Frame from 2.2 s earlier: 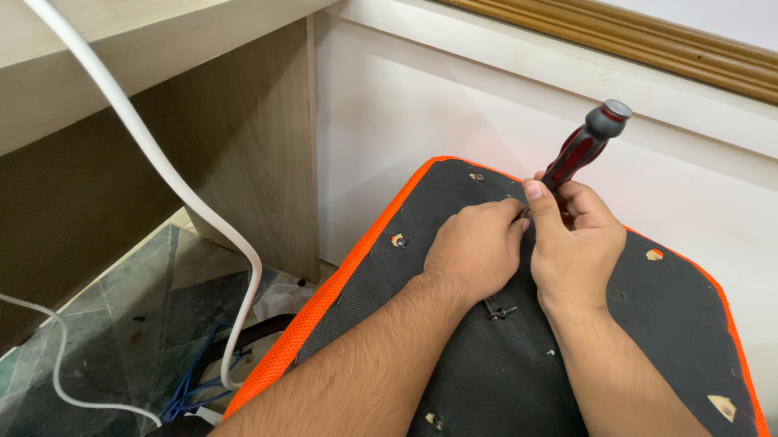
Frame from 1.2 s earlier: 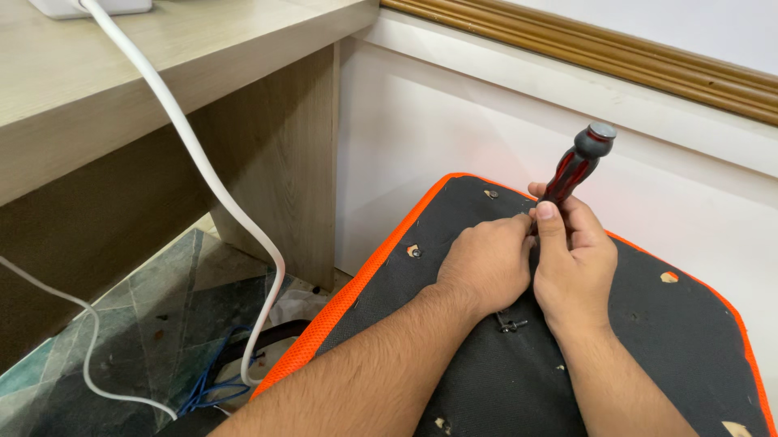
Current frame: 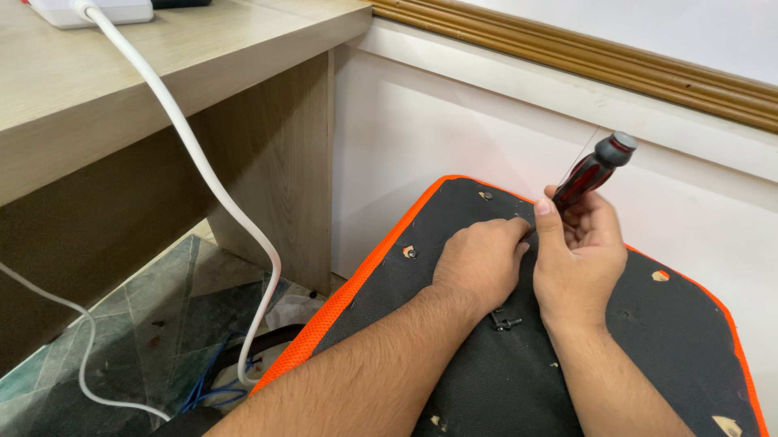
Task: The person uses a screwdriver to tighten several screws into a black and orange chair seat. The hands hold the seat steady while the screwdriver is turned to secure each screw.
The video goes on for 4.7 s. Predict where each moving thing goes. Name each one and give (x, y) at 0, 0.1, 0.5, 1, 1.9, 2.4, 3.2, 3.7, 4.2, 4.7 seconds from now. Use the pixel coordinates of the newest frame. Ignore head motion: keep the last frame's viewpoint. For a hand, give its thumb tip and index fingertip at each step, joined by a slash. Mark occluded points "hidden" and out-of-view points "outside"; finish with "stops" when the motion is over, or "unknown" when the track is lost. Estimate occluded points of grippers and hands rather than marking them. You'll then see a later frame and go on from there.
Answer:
red and black screwdriver: (579, 185) (592, 190) (586, 199) (595, 189) (586, 174) (589, 180) (600, 174) (592, 164) (595, 172) (594, 176)
left hand: (525, 246)/(523, 237) (527, 248)/(523, 240) (528, 251)/(519, 247) (539, 238)/(535, 233) (541, 234)/(528, 234) (540, 238)/(529, 237) (537, 231)/(533, 231) (531, 225)/(527, 226) (533, 222)/(530, 218) (531, 229)/(527, 235)
right hand: (544, 199)/(563, 182) (563, 189)/(592, 173) (641, 171)/(604, 167) (663, 150)/(596, 169) (578, 150)/(563, 165) (561, 189)/(548, 183) (547, 207)/(531, 202) (538, 206)/(519, 209) (534, 208)/(516, 217) (535, 211)/(515, 203)

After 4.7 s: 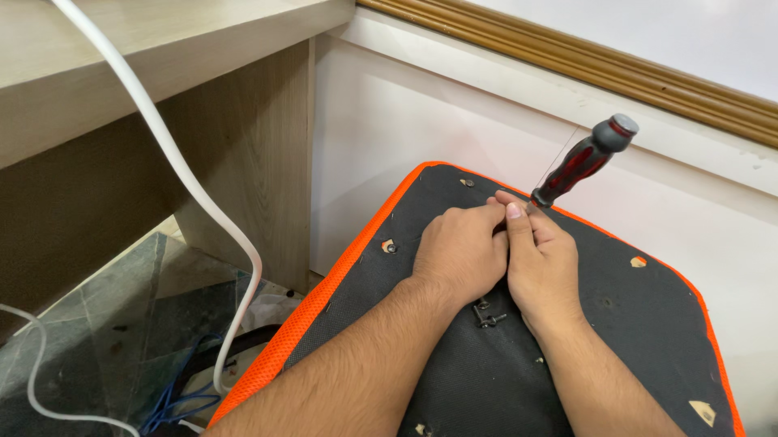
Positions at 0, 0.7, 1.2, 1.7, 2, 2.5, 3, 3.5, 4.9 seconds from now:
red and black screwdriver: (570, 171) (577, 170) (577, 173) (562, 165) (566, 169) (560, 161) (561, 162) (557, 160) (574, 167)
left hand: (509, 224)/(505, 230) (511, 222)/(500, 229) (506, 226)/(498, 231) (507, 224)/(500, 227) (507, 224)/(504, 221) (508, 222)/(506, 220) (507, 218)/(504, 217) (509, 220)/(505, 213) (512, 225)/(505, 225)
right hand: (513, 206)/(493, 198) (513, 203)/(493, 197) (510, 208)/(491, 201) (508, 211)/(501, 205) (512, 210)/(504, 205) (511, 206)/(494, 200) (512, 207)/(503, 196) (511, 206)/(496, 202) (515, 205)/(508, 207)

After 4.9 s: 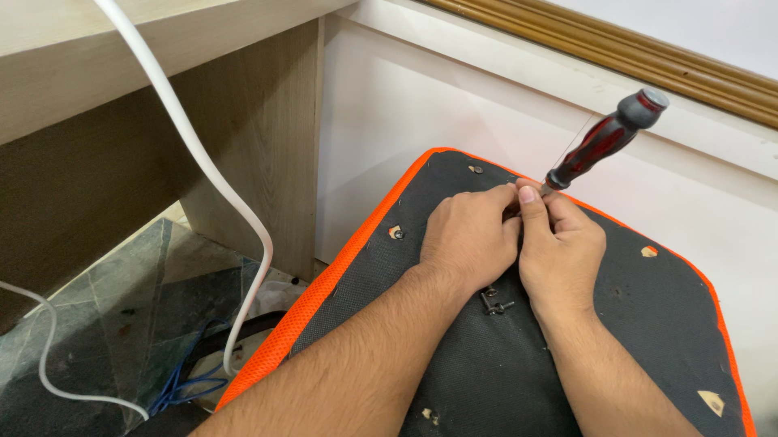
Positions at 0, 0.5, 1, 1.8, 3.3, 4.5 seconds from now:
red and black screwdriver: (590, 152) (589, 145) (583, 138) stops
left hand: (523, 211)/(515, 211) (524, 207)/(513, 213) (525, 204)/(512, 207) (520, 204)/(508, 208) (523, 215)/(510, 215) (509, 227)/(509, 215)

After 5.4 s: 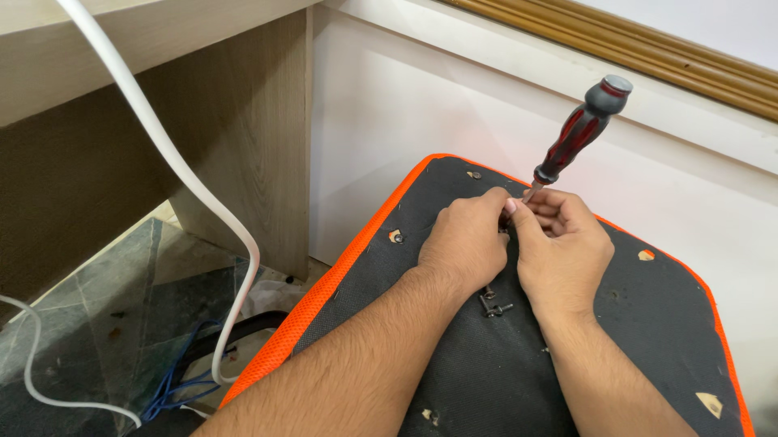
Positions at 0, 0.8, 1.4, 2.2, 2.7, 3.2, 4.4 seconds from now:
red and black screwdriver: (570, 142) (581, 139) (595, 145) (606, 151) (578, 145) (588, 142) (576, 140)
small black plastic part: (504, 220) (511, 222) (515, 223) stops
left hand: (502, 232)/(504, 214) (509, 233)/(509, 214) (514, 234)/(514, 216) (518, 234)/(516, 219) (527, 224)/(517, 227) (525, 230)/(519, 224) (527, 231)/(521, 225)
right hand: (515, 201)/(527, 197) (525, 204)/(531, 191) (527, 207)/(536, 193) (536, 203)/(543, 195) (533, 208)/(530, 202) (536, 207)/(543, 189) (532, 208)/(544, 198)

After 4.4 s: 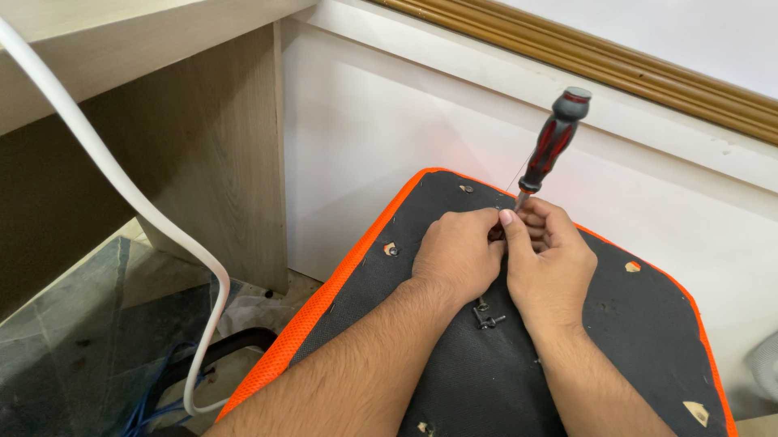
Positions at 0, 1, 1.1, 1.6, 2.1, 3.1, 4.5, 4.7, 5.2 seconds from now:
red and black screwdriver: (547, 149) (556, 156) (558, 159) (567, 169) (564, 168) (558, 184) (535, 163) (519, 167) (567, 174)
right hand: (509, 215)/(520, 206) (510, 212)/(515, 207) (513, 213)/(516, 206) (516, 216)/(513, 207) (508, 213)/(516, 218) (507, 215)/(508, 223) (510, 215)/(518, 196) (504, 219)/(512, 204) (518, 216)/(518, 209)

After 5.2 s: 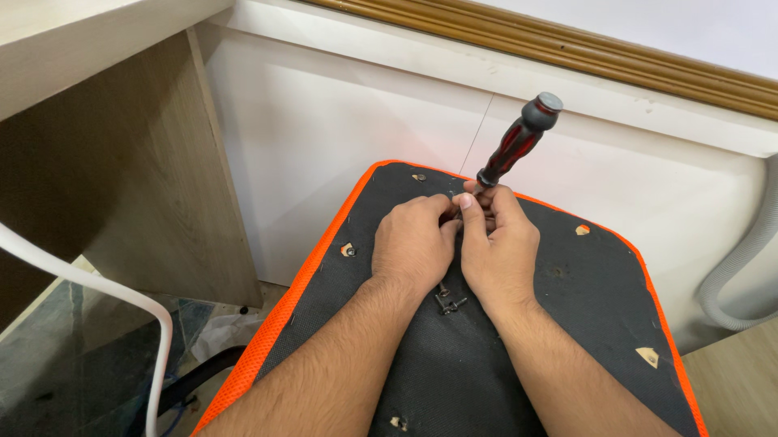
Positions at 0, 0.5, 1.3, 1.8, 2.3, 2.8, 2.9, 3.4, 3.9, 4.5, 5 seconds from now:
red and black screwdriver: (508, 152) (514, 157) (496, 153) (485, 149) (507, 153) (500, 152) (500, 156) (580, 242) (535, 289) (547, 281) (559, 246)
small black plastic part: (449, 216) (448, 219) (449, 221) (446, 220) (443, 219) (447, 221) (449, 222) (424, 220) (418, 213) (425, 213) (430, 223)
left hand: (457, 220)/(448, 221) (459, 229)/(447, 222) (455, 233)/(449, 223) (457, 221)/(455, 223) (456, 217)/(454, 221) (460, 221)/(453, 225) (463, 223)/(452, 226) (447, 224)/(437, 221) (440, 218)/(428, 220) (443, 221)/(437, 216) (444, 228)/(437, 200)
right hand: (467, 198)/(467, 191) (469, 191)/(470, 189) (459, 197)/(460, 188) (457, 196)/(462, 189) (458, 198)/(460, 195) (460, 200)/(461, 192) (461, 202)/(462, 193) (530, 222)/(526, 215) (510, 261)/(501, 257) (511, 248)/(502, 224) (514, 231)/(500, 227)

